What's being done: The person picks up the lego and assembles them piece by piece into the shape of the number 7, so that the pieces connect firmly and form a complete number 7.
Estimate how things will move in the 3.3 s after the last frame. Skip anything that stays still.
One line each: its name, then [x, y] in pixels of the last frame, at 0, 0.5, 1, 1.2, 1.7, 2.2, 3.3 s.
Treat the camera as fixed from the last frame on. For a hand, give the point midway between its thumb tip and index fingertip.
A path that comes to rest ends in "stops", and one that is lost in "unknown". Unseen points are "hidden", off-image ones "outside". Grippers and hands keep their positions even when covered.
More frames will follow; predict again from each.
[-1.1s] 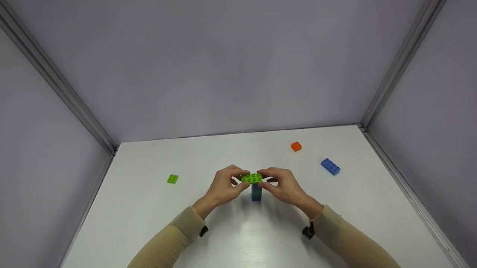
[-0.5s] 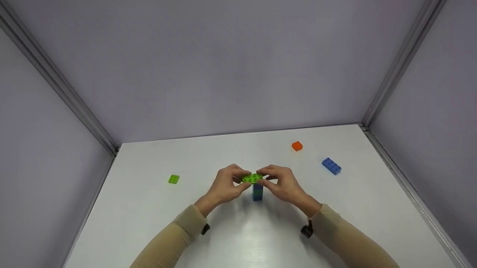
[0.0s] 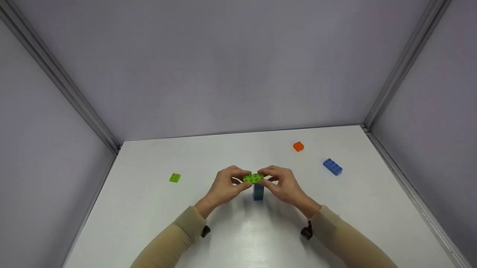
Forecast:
left hand: [252, 177] [248, 178] [244, 181] [242, 180] [225, 179] [204, 179] [178, 175]

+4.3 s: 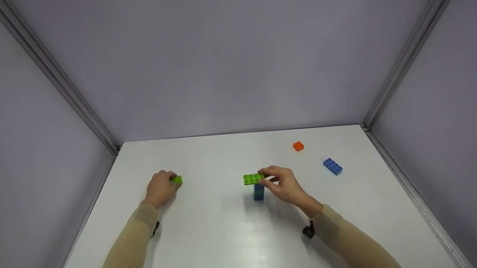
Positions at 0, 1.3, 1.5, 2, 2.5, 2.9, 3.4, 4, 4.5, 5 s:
small square lime-green lego piece: [177, 179] [195, 177] [199, 177] [209, 176] [217, 177] [223, 177] [231, 179] [239, 180] stops
left hand: [180, 179] [198, 176] [203, 176] [211, 175] [221, 176] [226, 176] [234, 177] [242, 178] [243, 179] [248, 179]

